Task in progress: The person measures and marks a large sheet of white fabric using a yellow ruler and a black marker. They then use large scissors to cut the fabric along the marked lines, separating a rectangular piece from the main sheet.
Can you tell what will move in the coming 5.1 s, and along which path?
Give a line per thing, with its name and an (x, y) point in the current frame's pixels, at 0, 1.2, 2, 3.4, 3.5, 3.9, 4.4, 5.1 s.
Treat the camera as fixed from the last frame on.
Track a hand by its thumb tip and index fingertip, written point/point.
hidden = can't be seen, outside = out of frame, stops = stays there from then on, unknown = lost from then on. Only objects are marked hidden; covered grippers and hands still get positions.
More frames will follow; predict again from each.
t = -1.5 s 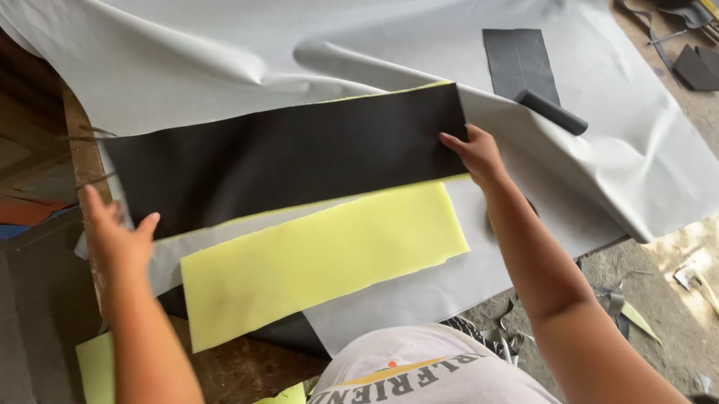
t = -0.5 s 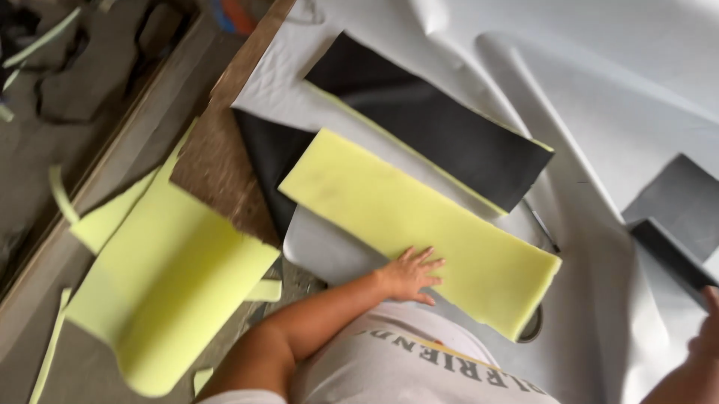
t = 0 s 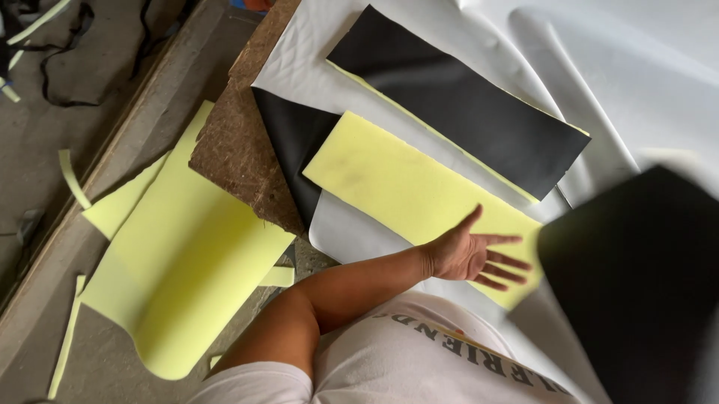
black leather strip: (635, 286) (468, 226) (455, 215) (439, 213) (438, 211) (444, 209) (480, 111) (453, 91)
yellow foam strip: (416, 202) (416, 202) (416, 202) (416, 202) (416, 202) (434, 232) (451, 116) (427, 94)
left hand: (474, 202)/(518, 237) (342, 167)/(340, 141) (325, 152)/(320, 150) (323, 154)/(317, 151) (323, 155)/(316, 148) (328, 168)/(311, 158) (328, 53)/(324, 42) (362, 69)/(349, 79)
right hand: (683, 280)/(685, 267) (602, 254)/(613, 246) (601, 285)/(602, 283) (560, 280)/(571, 291) (559, 280)/(569, 291) (558, 294)/(563, 308) (623, 229)/(621, 225) (538, 183)/(552, 187)

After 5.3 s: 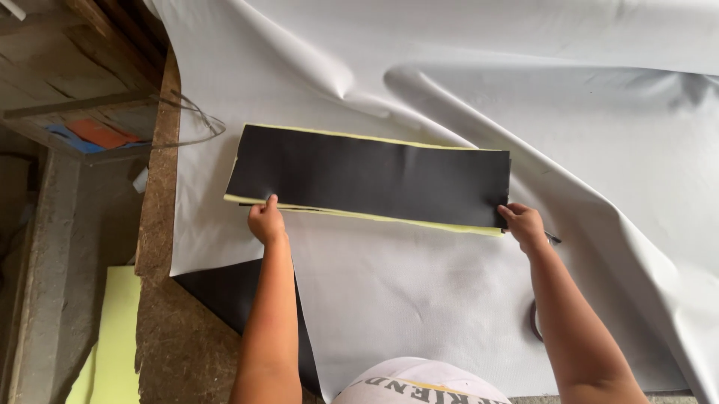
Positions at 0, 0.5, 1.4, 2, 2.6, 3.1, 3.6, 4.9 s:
black strip with yellow foam backing: (326, 211) (278, 204) hidden hidden hidden hidden hidden hidden
black leather strip: (371, 177) (361, 174) (455, 237) (561, 258) outside outside hidden outside
yellow foam strip: (365, 215) (358, 213) (562, 260) (697, 256) outside outside hidden outside
left hand: (275, 195)/(269, 203) (335, 193)/(330, 209) (454, 281)/(457, 249) (631, 312)/(628, 296) (507, 368)/(489, 331) (510, 365)/(493, 330) (427, 329)/(421, 311) unknown
right hand: (496, 206)/(502, 206) (478, 204)/(483, 206) (543, 364)/(558, 308) outside/(712, 317) outside outside (627, 332)/(622, 322) (706, 259)/outside

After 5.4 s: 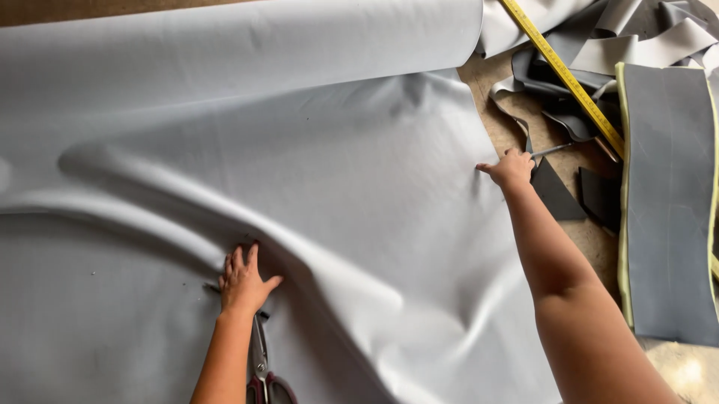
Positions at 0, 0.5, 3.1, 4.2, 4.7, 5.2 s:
black leather strip: (668, 200) (668, 200) (618, 179) (663, 172) stops
yellow foam strip: (625, 200) (625, 200) (607, 173) (621, 244) stops
large white fabric sheet: (225, 219) (256, 221) (240, 225) stops
yellow ruler: (562, 73) (562, 73) (562, 73) (555, 91) (628, 82) (177, 121)
right hand: (479, 166)/(508, 154) (476, 162)/(486, 162) (631, 193)/(670, 206) (583, 147)/(592, 135) outside (192, 235)/(229, 206)

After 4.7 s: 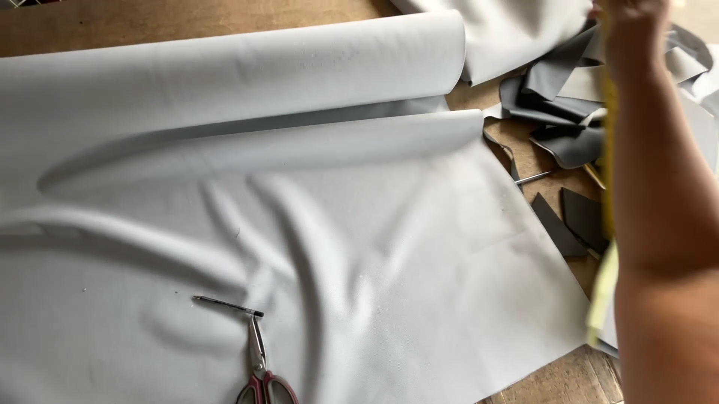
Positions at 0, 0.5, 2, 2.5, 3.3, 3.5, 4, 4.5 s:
large white fabric sheet: (236, 247) (236, 247) (210, 282) (201, 291) (169, 308) stops
yellow ruler: (609, 112) (134, 157) (231, 340) (224, 371) (181, 360) stops
large scissors: (263, 376) (263, 376) (263, 376) (263, 376) (222, 373) (243, 345) (305, 332) (279, 354)
black marker pen: (229, 305) (229, 305) (229, 305) (229, 305) (229, 305) (229, 305) (229, 305) (208, 309)
right hand: outside (140, 269)/(179, 241) (209, 370)/(216, 350) (193, 398)/(203, 377) (204, 403)/(247, 384) (238, 370)/(266, 351) (323, 340)/(339, 315) (224, 311)/(224, 311)

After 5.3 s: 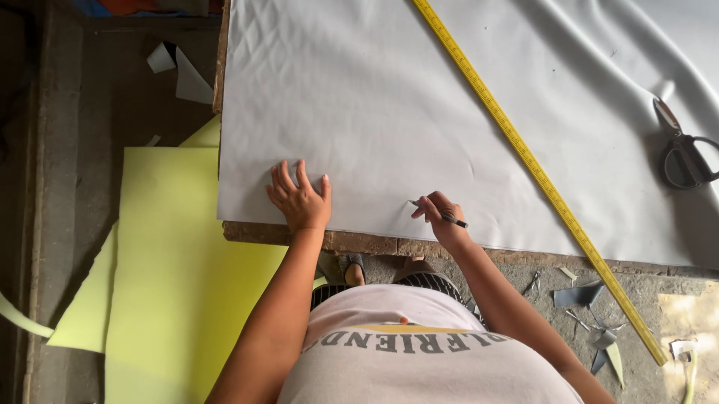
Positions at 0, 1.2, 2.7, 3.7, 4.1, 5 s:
yellow ruler: (534, 168) (534, 168) (323, 192) (336, 352) (342, 339) (344, 336)
black marker pen: (440, 214) (500, 222) (570, 255) (542, 226) (456, 186) (396, 145)
left hand: (324, 179)/(301, 162) (324, 178)/(302, 161) (330, 191)/(328, 181) (336, 317)/(345, 337) (342, 317)/(352, 339) (345, 311)/(355, 333)
right hand: (420, 197)/(416, 204) (477, 209)/(470, 217) (479, 259)/(484, 239) (505, 170)/(474, 177) (422, 167)/(418, 160) (376, 133)/(377, 141)

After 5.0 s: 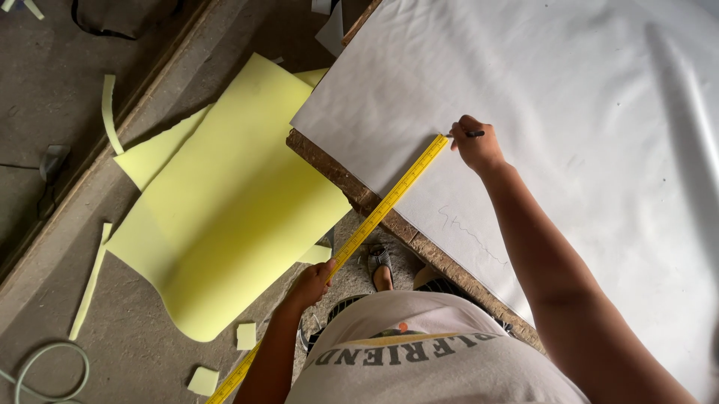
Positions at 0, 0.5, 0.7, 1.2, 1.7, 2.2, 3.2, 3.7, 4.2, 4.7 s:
yellow ruler: (320, 276) (336, 255) (352, 232) (364, 225) (372, 212) (371, 217) (372, 216) (376, 211) (377, 210) (381, 206)
black marker pen: (467, 135) (433, 164) (466, 126) (476, 106) (492, 93) (486, 98) (486, 98) (520, 77) (511, 73) (549, 24)
left hand: (334, 260)/(330, 285) (358, 228)/(356, 252) (365, 229)/(358, 238) (371, 221)/(369, 229) (380, 209)/(372, 222) stops
right hand: (456, 130)/(453, 139) (412, 171)/(426, 158) (436, 142)/(458, 118) (447, 119)/(469, 103) (461, 106)/(483, 90) (456, 111)/(477, 95) (455, 112)/(477, 95) (503, 80)/(501, 81) (501, 74)/(495, 82) (539, 28)/(538, 28)

